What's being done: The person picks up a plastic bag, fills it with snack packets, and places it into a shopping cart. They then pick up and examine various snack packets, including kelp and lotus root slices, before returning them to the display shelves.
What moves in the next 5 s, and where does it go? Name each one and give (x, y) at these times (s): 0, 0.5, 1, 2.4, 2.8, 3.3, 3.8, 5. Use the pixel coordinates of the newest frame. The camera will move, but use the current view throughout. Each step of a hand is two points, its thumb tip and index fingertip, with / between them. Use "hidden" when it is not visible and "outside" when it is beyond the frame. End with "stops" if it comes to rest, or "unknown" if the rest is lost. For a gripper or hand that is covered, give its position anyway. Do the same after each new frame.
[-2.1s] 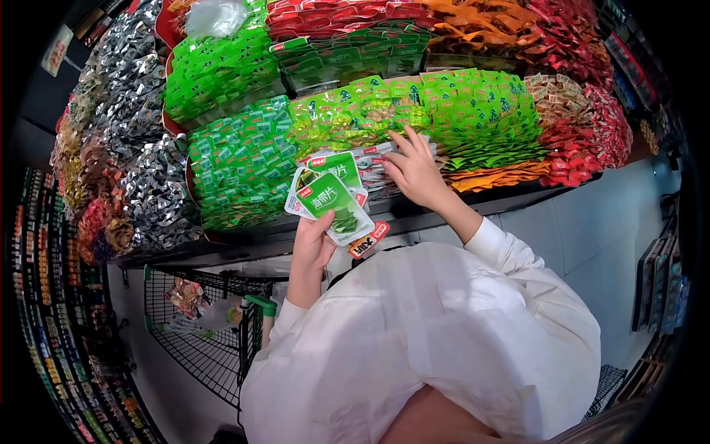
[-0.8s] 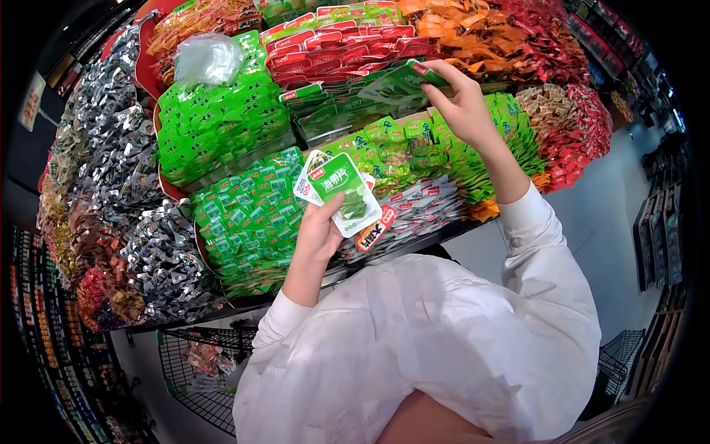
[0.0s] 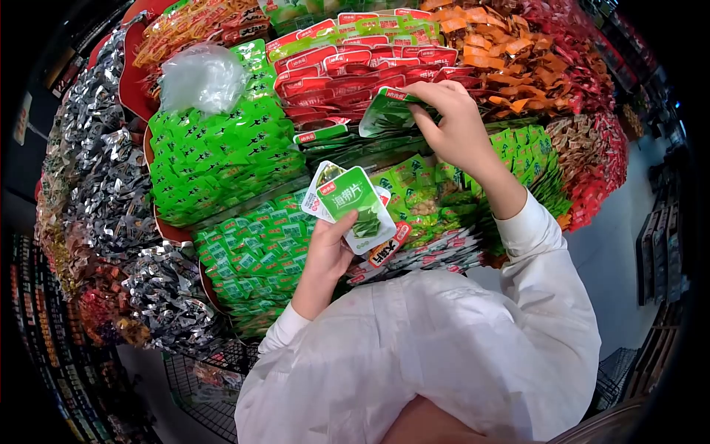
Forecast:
green kelp slice packet: (388, 112) (380, 140) (380, 141) (372, 146) (375, 138) stops
green kelp slice packet: (356, 209) (357, 203) (359, 202) (359, 205) (358, 202) (354, 207) (346, 213) (398, 209)
white vegetable snack packet: (326, 191) (326, 189) (330, 185) (331, 187) (327, 183) (315, 190) (307, 204) (354, 205)
orange lotus root slice packet: (384, 242) (384, 233) (385, 232) (384, 234) (385, 233) (391, 244) (381, 259) (390, 265)
left hand: (354, 212)/(355, 188) (353, 208)/(353, 182) (354, 205)/(354, 181) (357, 207)/(356, 182) (353, 207)/(354, 184) (349, 211)/(348, 184) (343, 213)/(343, 189) (375, 224)/(379, 197)
right hand: (415, 109)/(406, 95) (396, 148)/(382, 137) (392, 149)/(383, 133) (377, 150)/(384, 138) (369, 152)/(381, 141) (363, 152)/(372, 141) (356, 237)/(357, 166) (408, 177)/(401, 167)

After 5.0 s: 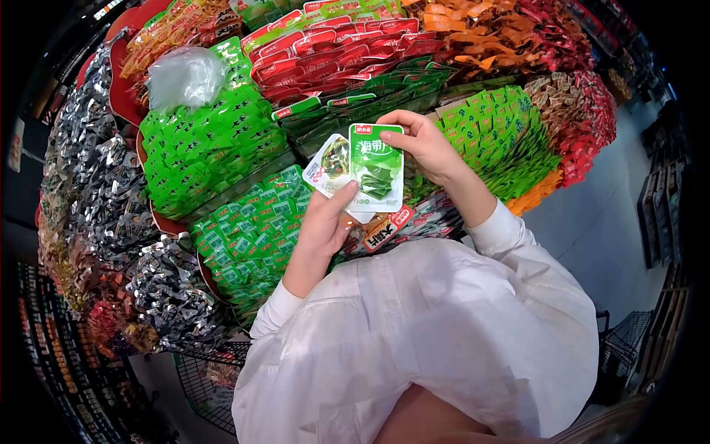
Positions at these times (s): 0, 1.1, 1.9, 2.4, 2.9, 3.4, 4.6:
green kelp slice packet: (376, 168) (420, 66) (402, 76) (397, 82) (395, 89) (381, 73) (432, 29)
white vegetable snack packet: (333, 168) (353, 191) (348, 190) (352, 191) (353, 194) (352, 193) (376, 155)
orange lotus root slice packet: (375, 223) (366, 228) (359, 226) (363, 227) (365, 229) (365, 228) hidden
left hand: (354, 182)/(356, 159) (358, 200)/(357, 182) (354, 197)/(352, 180) (357, 198)/(357, 180) (359, 200)/(361, 185) (358, 200)/(360, 184) (380, 169)/(390, 137)
right hand: (382, 136)/(375, 129) (447, 64)/(437, 48) (425, 77)/(410, 65) (415, 80)/(399, 73) (391, 101)/(398, 88) (387, 74)/(376, 63) (464, 21)/(457, 9)

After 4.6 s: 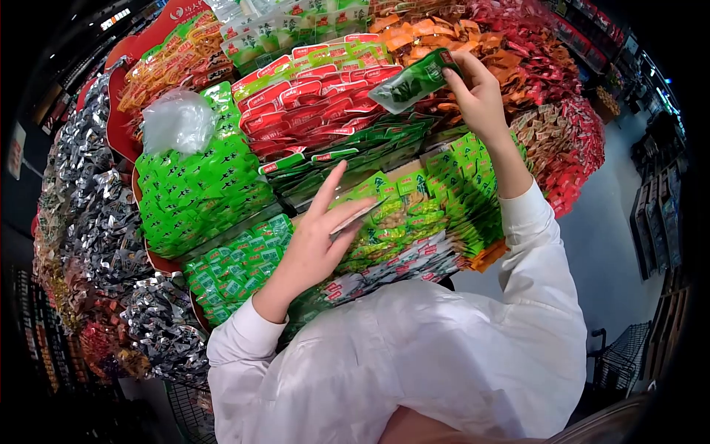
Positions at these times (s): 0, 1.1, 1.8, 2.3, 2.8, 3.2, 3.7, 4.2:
green kelp slice packet: (414, 81) (367, 140) (348, 156) (346, 154) (344, 155) (335, 161) stops
white vegetable snack packet: (355, 215) (381, 187) (372, 200) (379, 198) (382, 192) stops
left hand: (358, 229)/(368, 198) (363, 205)/(377, 181) (361, 210)/(377, 186) (363, 204)/(382, 180) (363, 205)/(379, 186) (362, 204)/(377, 183) (365, 204)/(382, 185) (368, 206)/(384, 184)
right hand: (445, 70)/(439, 58) (383, 145)/(370, 133) (349, 175)/(349, 154) (339, 167)/(357, 150) (348, 154)/(353, 139) (329, 170)/(368, 161) (330, 154)/(367, 154) (328, 164)/(366, 160)

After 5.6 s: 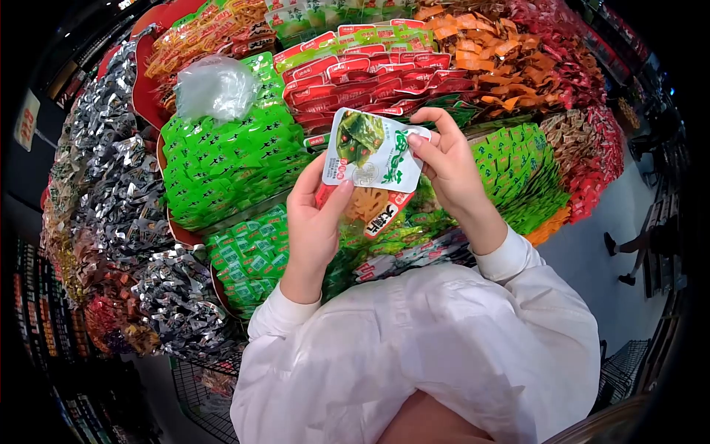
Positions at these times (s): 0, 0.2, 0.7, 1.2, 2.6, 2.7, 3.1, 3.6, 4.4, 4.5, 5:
white vegetable snack packet: (375, 151) (387, 155) (582, 199) (503, 242) (412, 271) (412, 271) (422, 276) hidden hidden hidden hidden
orange lotus root slice packet: (367, 204) (386, 217) (368, 299) (403, 320) (409, 327) (408, 327) (394, 309) (432, 305) (489, 252) (489, 242) (375, 107)
left hand: (346, 182)/(338, 147) (374, 197)/(367, 163) (336, 288)/(331, 250) (407, 298)/(411, 267) (412, 309)/(409, 292) (408, 311)/(411, 292) (366, 301)/(358, 279) (415, 320)/(420, 309) (491, 258)/(484, 242) (492, 249)/(484, 234) (389, 148)/(380, 114)
right hand: (415, 140)/(411, 126) (426, 133)/(412, 120) (603, 216)/(614, 189) (522, 243)/(519, 226) (400, 292)/(400, 278) (400, 289)/(399, 274) (408, 315)/(397, 308) (454, 276)/(434, 292) (503, 231)/(495, 243) (509, 232)/(499, 226) (412, 83)/(386, 86)

